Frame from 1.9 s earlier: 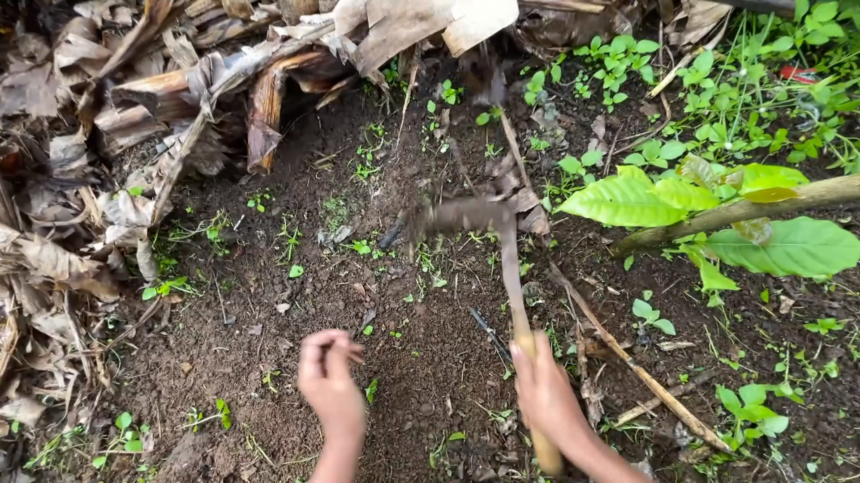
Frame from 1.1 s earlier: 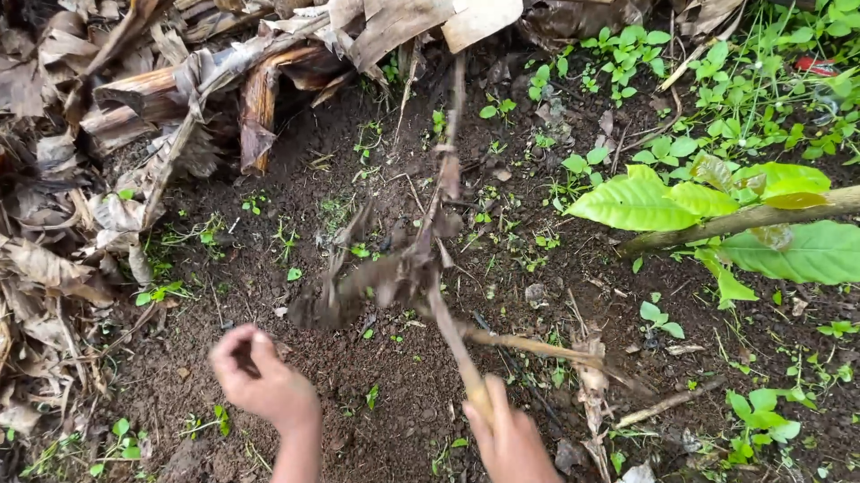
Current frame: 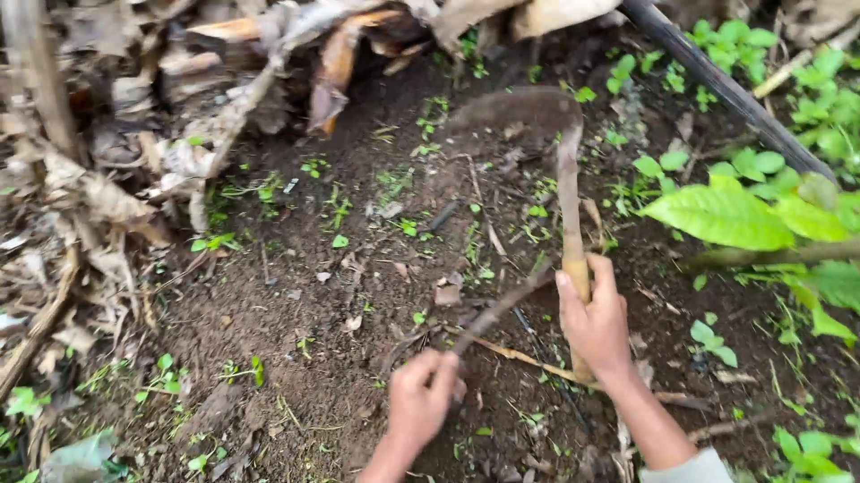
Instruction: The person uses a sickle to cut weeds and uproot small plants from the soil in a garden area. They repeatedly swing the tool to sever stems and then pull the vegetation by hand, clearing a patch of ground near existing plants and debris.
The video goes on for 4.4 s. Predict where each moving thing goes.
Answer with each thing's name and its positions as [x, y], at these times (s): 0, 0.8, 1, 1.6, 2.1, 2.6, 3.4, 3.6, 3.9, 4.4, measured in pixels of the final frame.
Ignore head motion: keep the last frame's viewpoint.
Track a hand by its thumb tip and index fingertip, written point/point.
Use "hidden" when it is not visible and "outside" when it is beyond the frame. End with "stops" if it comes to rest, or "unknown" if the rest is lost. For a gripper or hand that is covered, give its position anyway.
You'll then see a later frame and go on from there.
sickle with wooden handle: [570, 208] [504, 284] [491, 300] [418, 411] [375, 466] [582, 400] [762, 477] [693, 370] [525, 339] [284, 439]
long tan stick: [524, 358] [524, 358] [524, 358] [524, 358] [524, 358] outside outside outside hidden hidden
thin dry stalk with dead leaves: [497, 311] [590, 430] [590, 430] [590, 430] [590, 430] [571, 397] hidden hidden hidden hidden
left hand: [451, 358]/[458, 379] [267, 376]/[270, 373] [258, 409]/[244, 400] outside outside outside outside outside outside outside
right hand: [561, 279]/[567, 269] [568, 386]/[568, 357] [547, 357]/[546, 330] [474, 442]/[477, 408] outside [645, 466]/[635, 424] outside/[786, 460] [752, 456]/[757, 429] [573, 417]/[591, 401] outside/[352, 466]

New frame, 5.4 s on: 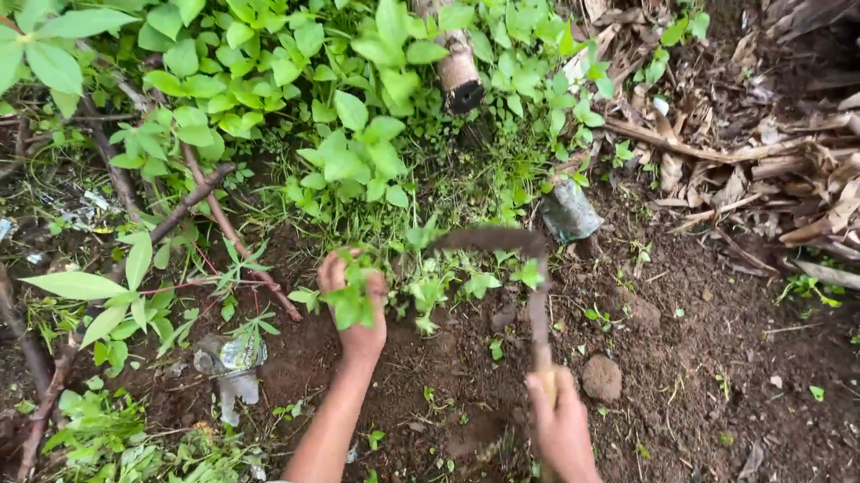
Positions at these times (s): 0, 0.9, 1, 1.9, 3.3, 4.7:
sickle with wooden handle: [539, 315] [525, 225] [521, 276] [525, 277] [445, 286] [461, 190]
bunch of broad-leaved weeds: [352, 293] [446, 209] [418, 232] [390, 253] [228, 233] [302, 176]
left hand: [372, 271]/[354, 250] [441, 234]/[440, 201] [417, 217]/[412, 200] [367, 230]/[395, 212] [296, 255]/[262, 210] [307, 182]/[315, 186]
right hand: [529, 381]/[527, 384] [509, 286]/[509, 291] [511, 339]/[510, 339] [507, 338]/[505, 351] [457, 352]/[463, 348] [446, 252]/[447, 254]

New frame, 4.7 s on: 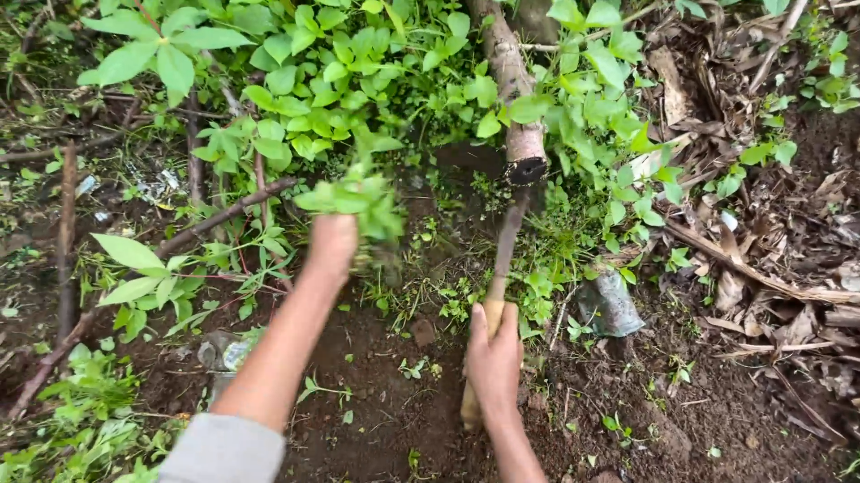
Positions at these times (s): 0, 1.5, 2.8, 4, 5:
sickle with wooden handle: [505, 255] [454, 268] [454, 272] [471, 266] [549, 347]
long dark reddish branch: [141, 266] [176, 283] [17, 226] stops
bunch of broad-leaved weeds: [356, 204] [316, 171] [65, 415] [92, 377] [92, 377]
left hand: [360, 210]/[366, 216] [238, 266]/[246, 219] outside [360, 257]/[305, 201] [381, 236]/[328, 187]
right hand: [474, 313]/[475, 315] [441, 342]/[446, 348] [442, 343]/[449, 350] [451, 337]/[457, 347] [516, 420]/[524, 436]

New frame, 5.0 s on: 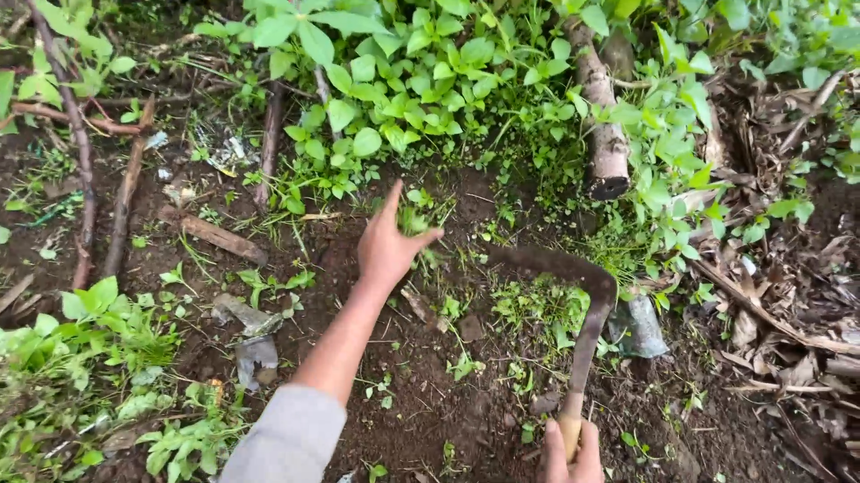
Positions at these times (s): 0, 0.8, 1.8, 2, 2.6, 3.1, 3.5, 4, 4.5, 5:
sickle with wooden handle: [585, 356] [524, 377] [503, 427] [570, 455] [583, 391] [613, 385] [535, 421] [517, 409] [563, 379] [638, 419]
bunch of small weeds and grass: [419, 215] [401, 282] [459, 328] [516, 303] [538, 293] [450, 314] [395, 291] [374, 290] [470, 279] [578, 312]
left hand: [444, 229]/[400, 175] [416, 265]/[400, 306] [475, 328]/[455, 322] [536, 351]/[510, 277] [523, 295]/[536, 283] [479, 317]/[474, 313] [424, 290]/[411, 286] [408, 295]/[382, 272] [486, 280]/[479, 267] [558, 314]/[573, 317]
right hand: [549, 421]/[552, 439] [507, 446]/[512, 439] [495, 474]/[496, 471] outside [545, 438]/[533, 445] [572, 432]/[562, 436] outside outside/[516, 481] [543, 451]/[541, 450] [598, 478]/outside

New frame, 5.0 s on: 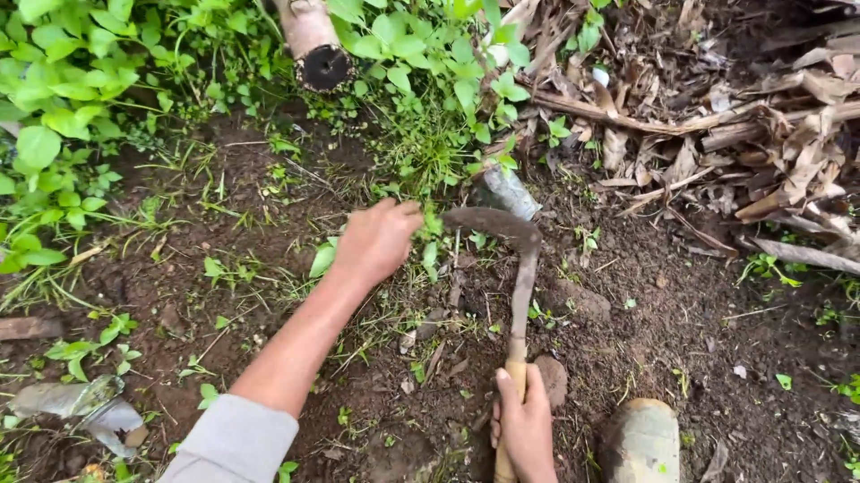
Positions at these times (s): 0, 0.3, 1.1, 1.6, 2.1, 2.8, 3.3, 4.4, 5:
sickle with wooden handle: [523, 298] [530, 303] [565, 252] outside outside [606, 136] stops
bunch of small weeds and grass: [419, 221] [399, 231] [404, 167] [436, 149] [445, 172] [503, 90] [493, 96] [519, 126] [445, 161]
left hand: [398, 234]/[417, 229] [410, 233]/[404, 252] [440, 190]/[394, 163] [439, 156]/[432, 143] [474, 193]/[468, 203] [487, 131]/[473, 60] [479, 98]/[472, 101] [504, 154]/[496, 146] [432, 186]/[398, 119]
right hand: [500, 373]/[498, 386] [504, 375]/[505, 389] [525, 323]/[514, 333] [591, 76]/[575, 87] [638, 87]/[632, 94] [604, 199]/[601, 205] stops

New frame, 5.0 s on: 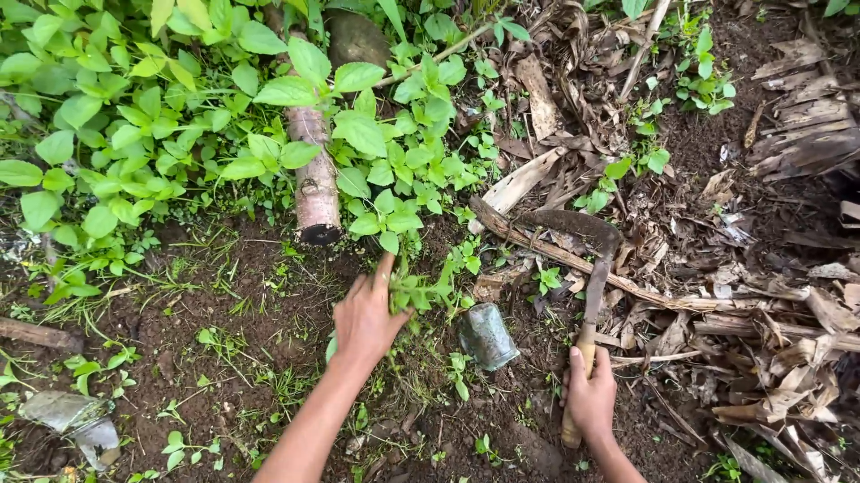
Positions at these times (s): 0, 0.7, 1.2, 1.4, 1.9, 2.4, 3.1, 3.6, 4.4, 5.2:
sickle with wooden handle: [595, 293] [594, 293] [595, 286] [595, 289] [598, 291] [562, 210] [597, 273] [593, 271] [577, 273] [577, 273]
crushed clear plastic cup: [488, 337] [488, 337] [493, 300] [510, 304] [520, 300] stops
bunch of small weeds and grass: [423, 293] [443, 291] [495, 335] [471, 248] [477, 288] [388, 194] [401, 176] [427, 153] [311, 190] [301, 254]
left hand: [408, 310]/[389, 251] [408, 299]/[416, 277] [476, 350]/[477, 330] [479, 286]/[459, 256] [462, 322]/[462, 285] [420, 216]/[352, 200] [416, 196]/[395, 183] [418, 174]/[410, 143] [320, 157]/[320, 156] [305, 280]/[321, 270]
right hand: [573, 354]/[571, 358] [571, 353]/[569, 354] [573, 353]/[570, 356] [573, 354]/[571, 357] [574, 353]/[572, 359] [541, 283]/[533, 293] [570, 335]/[572, 346] [566, 335]/[568, 345] [528, 273]/[558, 233] [394, 176]/[376, 181]

